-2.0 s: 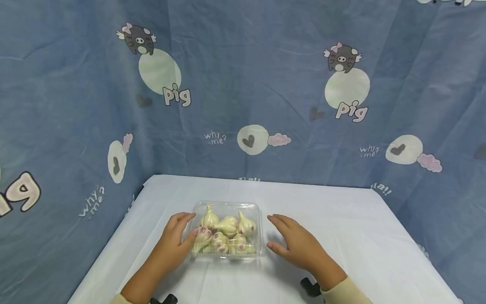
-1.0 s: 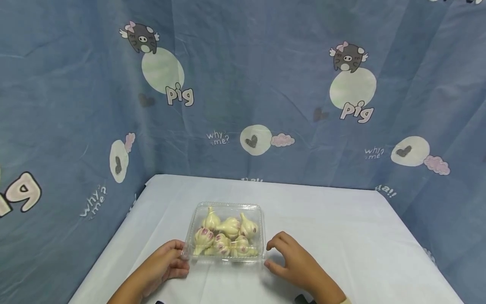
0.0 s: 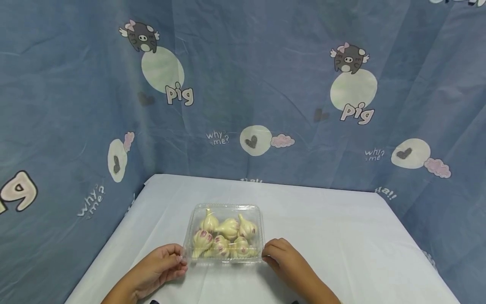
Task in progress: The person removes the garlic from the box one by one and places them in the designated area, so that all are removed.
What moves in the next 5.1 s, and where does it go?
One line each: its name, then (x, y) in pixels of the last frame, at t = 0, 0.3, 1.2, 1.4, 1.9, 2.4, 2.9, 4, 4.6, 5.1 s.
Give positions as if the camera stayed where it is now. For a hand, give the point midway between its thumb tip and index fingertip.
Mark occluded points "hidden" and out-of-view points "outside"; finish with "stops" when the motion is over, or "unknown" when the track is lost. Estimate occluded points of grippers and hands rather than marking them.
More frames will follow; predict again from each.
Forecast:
clear plastic clamshell box: (225, 234) (225, 233) (225, 234) (224, 234) (224, 233) (225, 233) (224, 230) (226, 217) (227, 218) (228, 224)
left hand: (177, 256) (178, 257) (178, 259) (179, 248) (181, 234) stops
right hand: (256, 258) (255, 256) (254, 257) (255, 257) (255, 256) (257, 244) (263, 216) (266, 186) (262, 190) (263, 199)

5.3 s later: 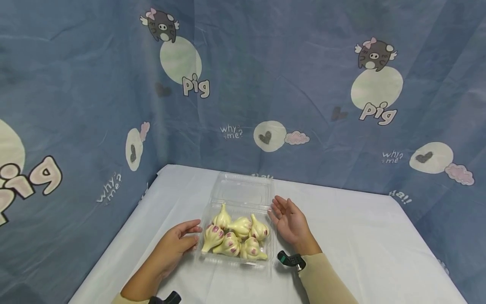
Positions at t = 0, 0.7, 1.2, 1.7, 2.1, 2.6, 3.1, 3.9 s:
right hand: (275, 198) (275, 198) (273, 204) (264, 211) (253, 221) (248, 234) (244, 241) (242, 249)

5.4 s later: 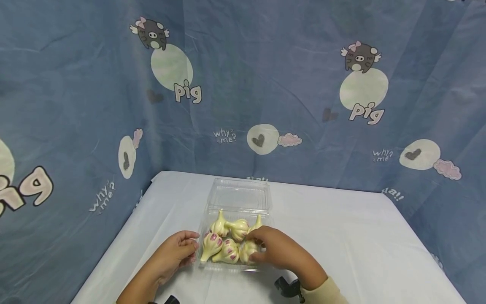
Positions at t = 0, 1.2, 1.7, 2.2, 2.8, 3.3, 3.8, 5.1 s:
purple-streaked garlic bulb: (249, 252) (254, 239) (261, 229) (272, 218) (282, 216) (289, 219) (300, 223) (320, 228)
right hand: (241, 248) (246, 234) (252, 224) (266, 213) (275, 210) (282, 213) (294, 216) (313, 221)

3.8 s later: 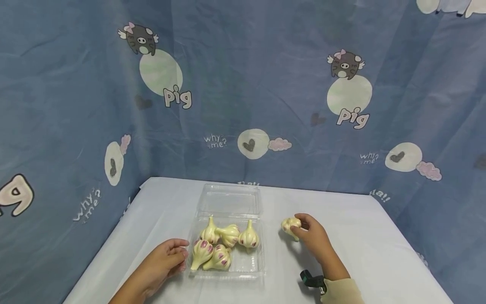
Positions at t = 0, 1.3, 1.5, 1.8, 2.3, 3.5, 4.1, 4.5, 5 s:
purple-streaked garlic bulb: (292, 226) (311, 231) (311, 233) stops
right hand: (285, 220) (304, 224) (302, 225) (301, 227) (302, 226) (295, 215) (262, 226) (246, 228) (237, 227)

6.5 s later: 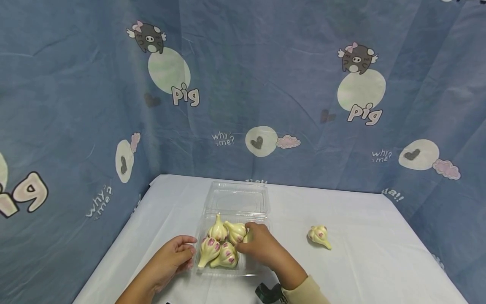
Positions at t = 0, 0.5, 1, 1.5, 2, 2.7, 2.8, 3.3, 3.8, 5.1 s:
purple-streaked garlic bulb: (251, 236) (251, 232) (252, 227) (254, 227) (256, 227) (268, 225) (273, 224) (284, 225) (296, 226) (327, 228)
right hand: (233, 236) (236, 228) (240, 224) (242, 224) (244, 224) (257, 220) (262, 219) (273, 220) (286, 220) (318, 223)

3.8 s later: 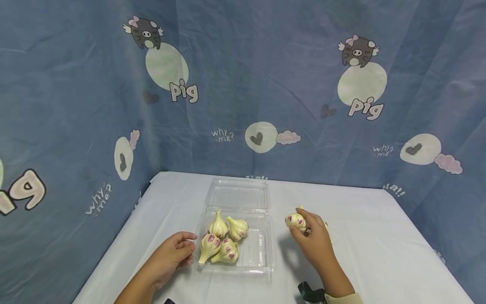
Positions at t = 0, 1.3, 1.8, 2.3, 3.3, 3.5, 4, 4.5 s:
purple-streaked garlic bulb: (296, 222) (327, 224) (339, 227) (346, 232) (342, 238) stops
right hand: (286, 216) (318, 219) (328, 221) (337, 227) stops

